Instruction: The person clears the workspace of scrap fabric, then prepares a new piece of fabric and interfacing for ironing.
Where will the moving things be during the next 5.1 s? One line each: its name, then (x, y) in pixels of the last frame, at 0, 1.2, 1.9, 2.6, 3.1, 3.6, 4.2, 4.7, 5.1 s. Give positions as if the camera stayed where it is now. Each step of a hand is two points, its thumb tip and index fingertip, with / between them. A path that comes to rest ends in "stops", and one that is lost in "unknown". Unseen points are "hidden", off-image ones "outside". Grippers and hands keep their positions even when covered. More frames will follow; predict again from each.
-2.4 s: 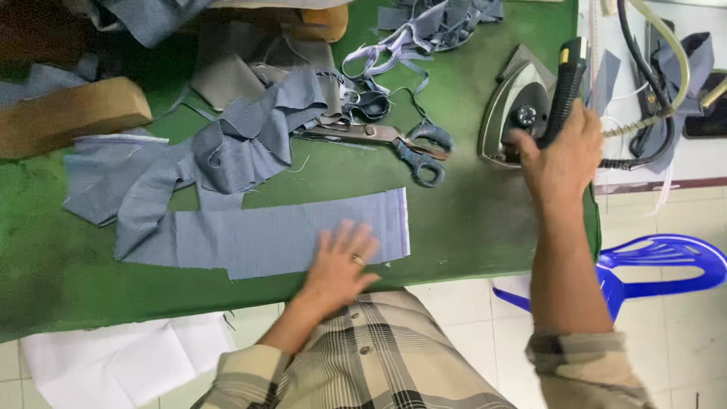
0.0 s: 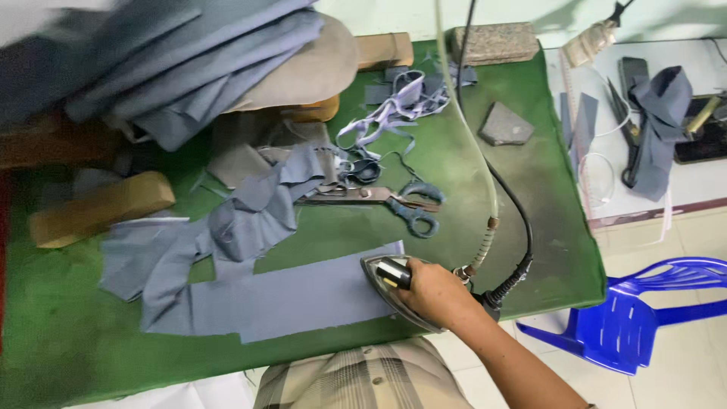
blue-grey fabric strip with white edge: (290, 298) (290, 298) (290, 298) (285, 304) (248, 134) (285, 154) stops
steam iron with black handle: (407, 290) (519, 152) stops
large white interfacing sheet: hidden (202, 203) (122, 259) outside outside (31, 354) (108, 315) (70, 335) (165, 310)
left hand: (33, 124)/(38, 116) (220, 295)/(207, 288) outside outside outside outside outside outside outside
right hand: (400, 297)/(410, 281) (420, 200)/(427, 184) (260, 276)/(267, 264) (287, 309)/(294, 279) (297, 129)/(316, 91) (272, 222)/(262, 225) (279, 292)/(295, 278) (282, 249)/(281, 247) (389, 252)/(374, 245)

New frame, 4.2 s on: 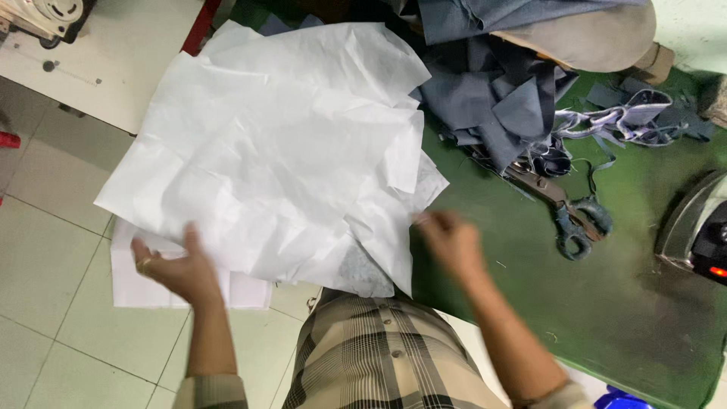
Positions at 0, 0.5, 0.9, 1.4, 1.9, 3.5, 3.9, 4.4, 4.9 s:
large white interfacing sheet: (284, 159) (297, 155) (335, 182) (338, 173) (330, 172) (281, 154) (342, 138) (330, 140) (336, 138)
left hand: (202, 230)/(154, 244) (176, 152)/(168, 133) (188, 297)/(206, 261) (348, 203)/(349, 195) (389, 275)/(390, 257) (265, 37)/(270, 28) (451, 93)/(467, 71) (431, 199)/(423, 186) (440, 152)/(423, 137)
right hand: (421, 225)/(435, 221) (466, 188)/(464, 186) (551, 248)/(540, 234) (557, 248)/(567, 250) (523, 249)/(533, 253) (410, 312)/(396, 293) (508, 300)/(500, 298) (467, 289)/(486, 280) (491, 290)/(497, 293)

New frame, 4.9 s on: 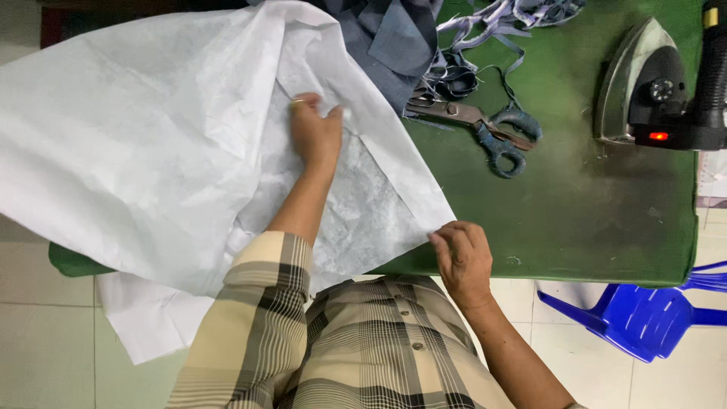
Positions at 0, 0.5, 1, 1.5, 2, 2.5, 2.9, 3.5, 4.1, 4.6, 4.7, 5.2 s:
large white interfacing sheet: (210, 142) (215, 143) (210, 141) (214, 142) (222, 141) (214, 146) (204, 162) (202, 152) (214, 152) (209, 158) (209, 155) (216, 160)
left hand: (340, 113)/(316, 103) (332, 94)/(325, 72) (352, 133)/(348, 126) (356, 174)/(354, 163) (414, 231)/(411, 229) (360, 271)/(366, 249) (333, 296)/(317, 292) (351, 159)/(362, 133) (359, 286)/(357, 275) (383, 205)/(379, 180) (396, 231)/(386, 180) (414, 269)/(393, 205)
right hand: (431, 239)/(438, 239) (441, 237)/(450, 236) (401, 237)/(411, 231) (445, 222)/(462, 205) (450, 223)/(456, 219) (408, 195)/(398, 186) (353, 181)/(347, 144) (408, 264)/(406, 215) (393, 217)/(389, 189) (430, 228)/(443, 222) (435, 238)/(457, 238) (454, 232)/(464, 237)

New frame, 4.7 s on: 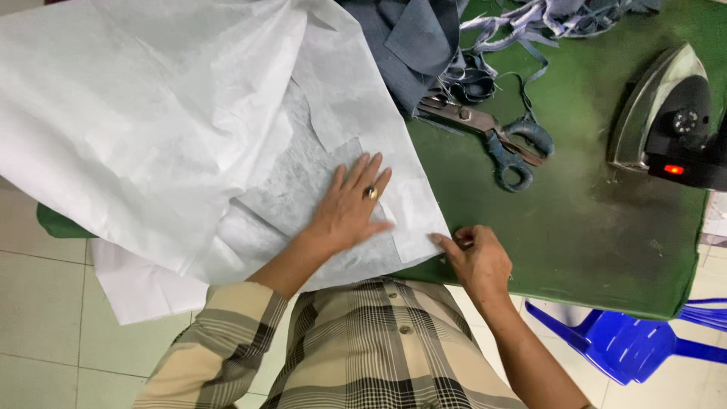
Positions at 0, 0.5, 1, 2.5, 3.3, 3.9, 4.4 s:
large white interfacing sheet: (210, 131) (229, 140) (227, 147) (227, 209) (183, 202) (155, 180) (201, 139)
large blue-handled tailor scissors: (485, 123) (485, 123) (485, 123) (461, 349) (423, 284) (549, 231) (501, 121)
left hand: (394, 232)/(391, 179) (407, 273)/(394, 206) (403, 163)/(393, 123) (403, 272)/(391, 280) (399, 273)/(395, 276) (251, 223)/(237, 214) (443, 229)/(417, 187)
right hand: (433, 244)/(455, 246) (453, 240)/(462, 245) (393, 241)/(408, 197) outside/(470, 401) (428, 342)/(429, 325) (594, 276)/(575, 237) (557, 138)/(519, 120)

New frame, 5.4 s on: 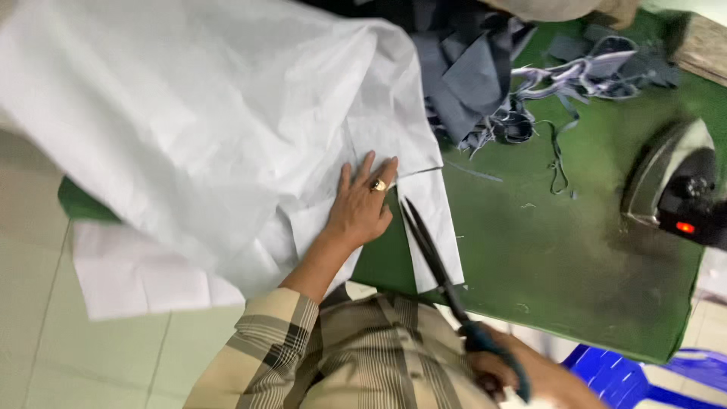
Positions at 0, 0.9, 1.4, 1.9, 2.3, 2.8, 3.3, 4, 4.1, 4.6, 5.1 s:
large white interfacing sheet: (222, 131) (189, 112) (214, 119) stops
large blue-handled tailor scissors: (457, 307) (484, 357) (499, 387) (502, 396) (498, 396) (471, 359) (477, 357) (490, 340) (496, 341) (477, 315) (478, 276)
left hand: (386, 210)/(396, 166) (292, 117)/(265, 83) (434, 284)/(438, 226) (434, 284)/(438, 227) (433, 285)/(437, 227) (430, 289)/(436, 226) (432, 289)/(435, 224) (441, 280)/(445, 223) (442, 280)/(444, 221) (445, 280)/(439, 214) (445, 280)/(434, 211)
right hand: (478, 379)/(458, 356) outside/(473, 387) outside outside outside outside/(441, 374) outside/(478, 404) (507, 401)/(461, 355) (521, 400)/(464, 355) (480, 375)/(460, 335) (488, 323)/(463, 305)

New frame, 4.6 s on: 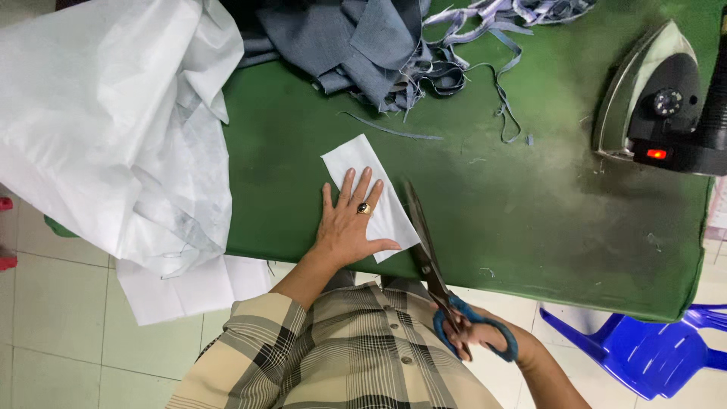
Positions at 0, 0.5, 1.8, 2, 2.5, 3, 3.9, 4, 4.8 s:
large blue-handled tailor scissors: (435, 284) (420, 244) (518, 169) (526, 177) (451, 364) (425, 303) (552, 136) stops
small white interfacing rectangle: (370, 198) (369, 199) (375, 202) (373, 204) (372, 201) (370, 200) (371, 206) (374, 203) (405, 117)
left hand: (400, 251)/(382, 185) (401, 251)/(377, 183) (332, 204)/(320, 192) (323, 206)/(303, 183) (403, 228)/(402, 187) (402, 225)/(400, 184) (334, 211)/(316, 200) (340, 190)/(330, 187) outside
right hand: (450, 345)/(430, 307) (438, 290)/(419, 275) (501, 224)/(521, 194) (516, 252)/(548, 201) outside/(436, 397) (407, 357)/(408, 347) (497, 202)/(505, 181) (447, 216)/(448, 196) (430, 135)/(445, 120)

